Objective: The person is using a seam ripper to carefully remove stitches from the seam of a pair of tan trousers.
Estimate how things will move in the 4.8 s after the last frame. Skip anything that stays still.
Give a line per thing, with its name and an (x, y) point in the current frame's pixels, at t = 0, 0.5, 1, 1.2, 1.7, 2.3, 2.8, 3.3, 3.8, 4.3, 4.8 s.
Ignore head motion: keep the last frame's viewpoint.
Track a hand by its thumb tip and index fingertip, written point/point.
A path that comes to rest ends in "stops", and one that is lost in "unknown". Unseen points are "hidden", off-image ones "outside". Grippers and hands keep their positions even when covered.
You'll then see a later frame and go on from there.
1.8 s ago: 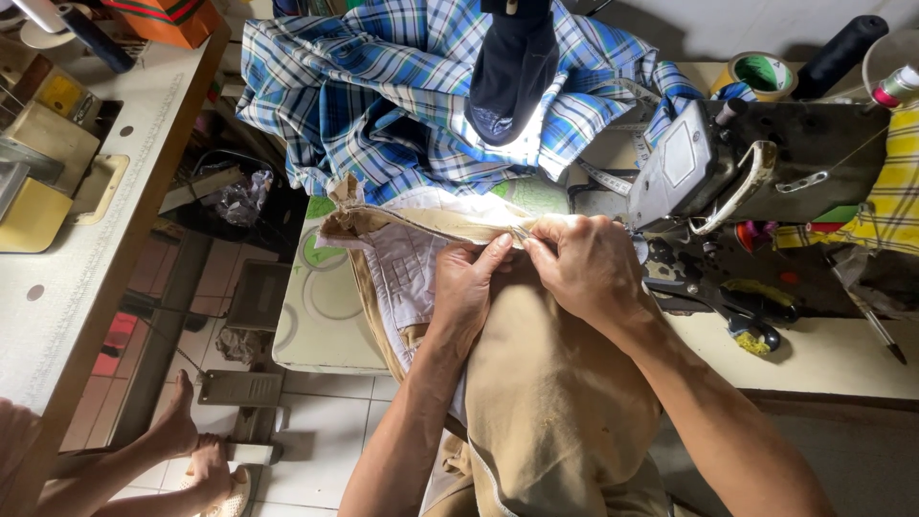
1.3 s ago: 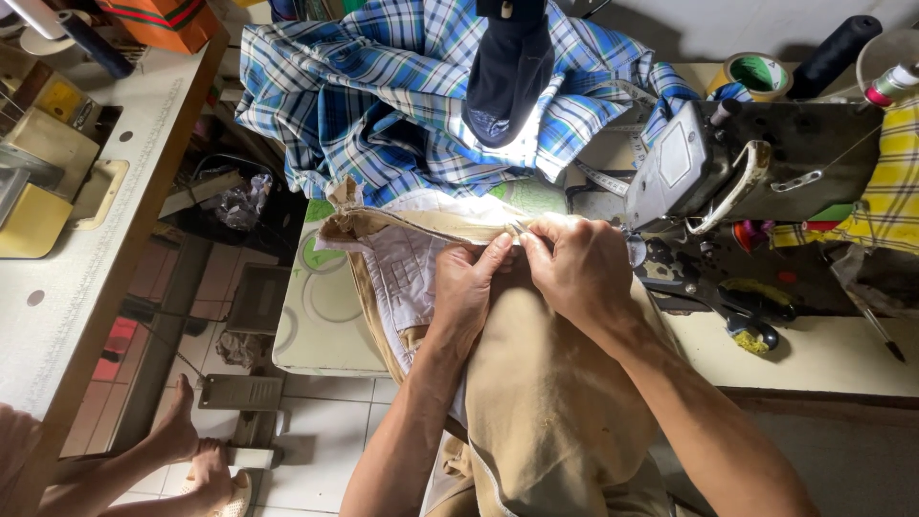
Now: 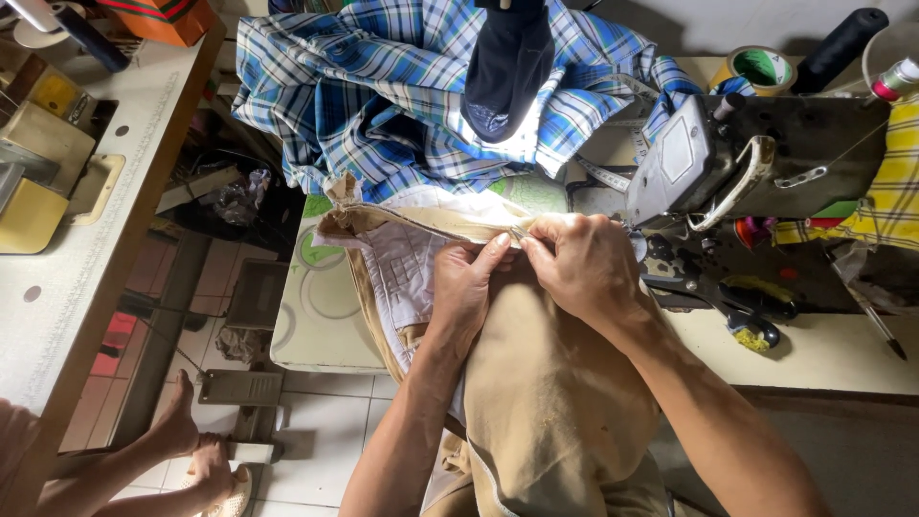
black-handled thread snips (seam ripper): (521, 234) (522, 228) (518, 234) (519, 234) (517, 229) (537, 221) (526, 237) (524, 238) (523, 236) (529, 218) (520, 237)
right hand: (537, 241)/(533, 251) (537, 236)/(529, 242) (532, 240)/(530, 247) (532, 239)/(530, 248) (531, 239)/(527, 240) (544, 225)/(543, 235) (539, 244)/(537, 251) (540, 239)/(537, 248) (536, 239)/(531, 246) (538, 228)/(536, 236) (533, 240)/(530, 247)

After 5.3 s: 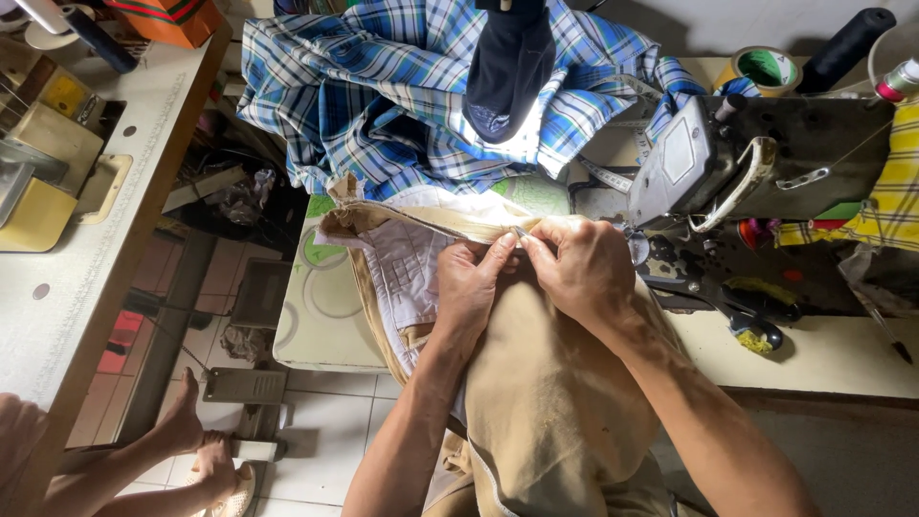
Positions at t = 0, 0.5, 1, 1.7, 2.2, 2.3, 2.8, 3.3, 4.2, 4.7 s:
black-handled thread snips (seam ripper): (521, 234) (525, 240) (560, 280) (526, 242) (558, 275) (556, 276) (555, 291) (551, 239) (533, 232) (518, 229)
left hand: (517, 232)/(515, 242) (515, 231)/(515, 243) (516, 229)/(514, 243) (518, 232)/(525, 246) (511, 232)/(522, 252) (508, 227)/(520, 248) (507, 230)/(515, 245) (495, 254)/(501, 236) (501, 220)/(501, 230) (496, 221)/(496, 234)
right hand: (536, 240)/(533, 248) (536, 241)/(532, 248) (534, 262)/(529, 264) (529, 247)/(527, 259) (532, 242)/(526, 252) (527, 259)/(522, 263) (520, 243)/(516, 266) (544, 240)/(548, 238) (540, 232)/(544, 240) (522, 234)/(529, 240)

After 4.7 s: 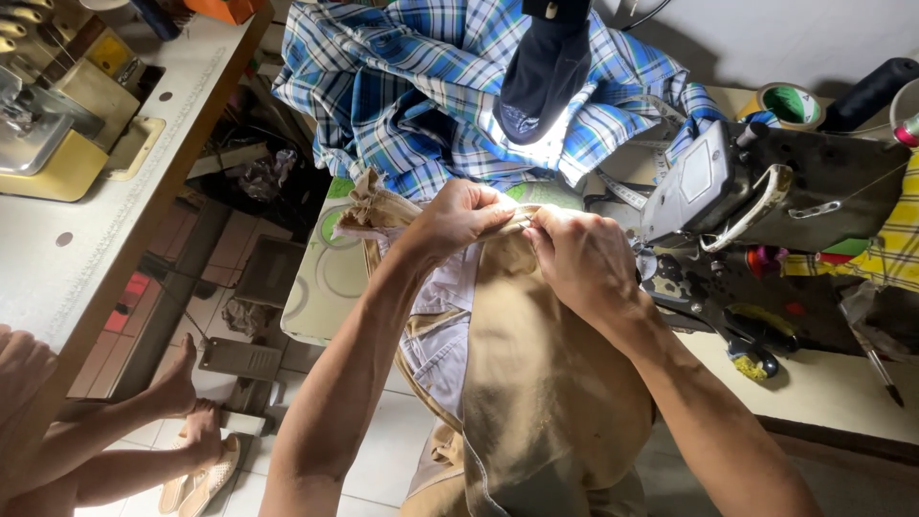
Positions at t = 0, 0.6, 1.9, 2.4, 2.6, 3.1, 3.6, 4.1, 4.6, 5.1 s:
tan trousers: (517, 352) (517, 351) (522, 364) stops
black-handled thread snips (seam ripper): (530, 225) (530, 225) (559, 284) (551, 256) (548, 246) (550, 292) (491, 298) (558, 247) (549, 243) (547, 233)
left hand: (509, 216)/(508, 228) (512, 218)/(511, 231) (519, 229)/(519, 235) (518, 216)/(523, 200) (516, 214)/(519, 200) (517, 216)/(519, 202) (511, 210)/(514, 192) (524, 224)/(520, 203) stops
right hand: (533, 230)/(538, 237) (535, 232)/(537, 239) (536, 247)/(531, 252) (548, 246)/(560, 270) (556, 251)/(561, 279) (532, 261)/(536, 276) (494, 305)/(499, 319) (564, 254)/(555, 238) (553, 254)/(546, 251) (552, 238)/(543, 236)

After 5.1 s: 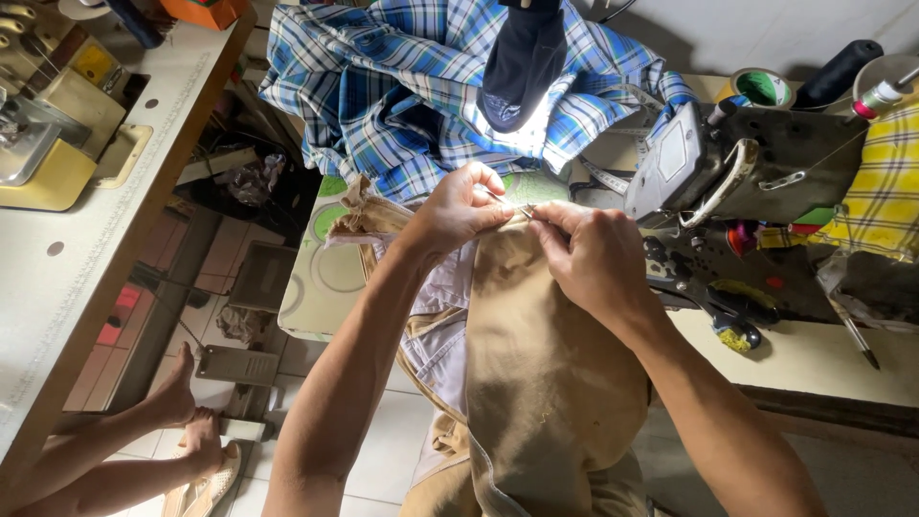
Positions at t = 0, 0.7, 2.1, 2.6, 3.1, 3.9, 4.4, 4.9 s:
black-handled thread snips (seam ripper): (533, 217) (531, 224) (535, 233) (532, 233) (529, 230) (540, 238) (545, 257) (550, 276)
right hand: (538, 221)/(530, 220) (538, 231)/(529, 232) (541, 242)/(537, 241) (540, 242)/(536, 243) (533, 236)/(530, 241) (534, 235)/(538, 233) (571, 212)/(581, 233) (528, 242)/(527, 254)

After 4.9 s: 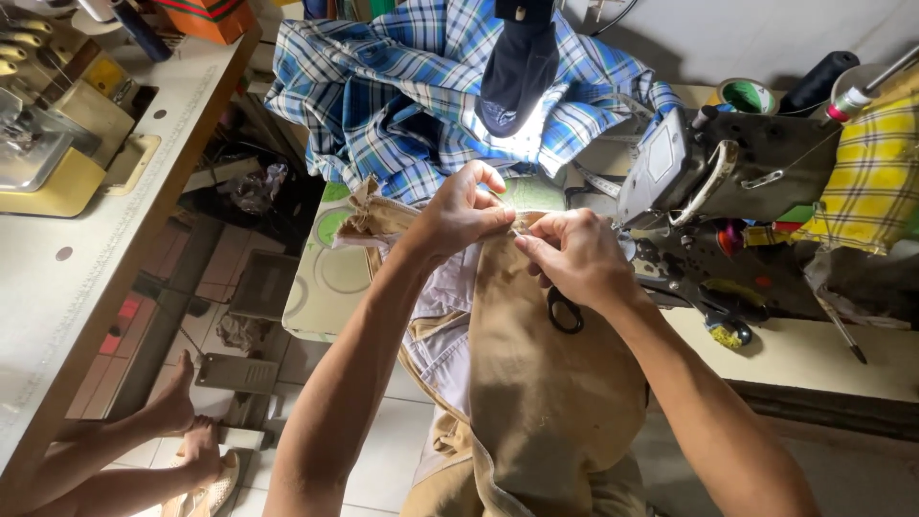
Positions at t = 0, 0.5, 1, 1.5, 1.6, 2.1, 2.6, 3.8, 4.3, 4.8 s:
tan trousers: (515, 353) (516, 352) (514, 351) (515, 349) (513, 350) (504, 337) (502, 336) (504, 337) stops
black-handled thread snips (seam ripper): (546, 274) hidden hidden hidden (569, 226) (526, 223) (525, 226) (534, 210) (519, 233) (529, 225)
left hand: (511, 218)/(502, 193) (517, 217)/(513, 182) (479, 236)/(501, 282) (519, 229)/(507, 230) (520, 230)/(509, 232) (517, 221)/(510, 227) (516, 220)/(510, 225) (513, 222)/(512, 226) (516, 237)/(516, 238) (513, 230)/(517, 238)
right hand: (525, 241)/(524, 253) (528, 222)/(535, 219) (548, 244)/(550, 249) (563, 233)/(563, 232) (575, 225)/(563, 231) (532, 230)/(532, 242) (532, 232)/(526, 239) (536, 217)/(533, 226) (517, 236)/(530, 238) (516, 234)/(512, 227)

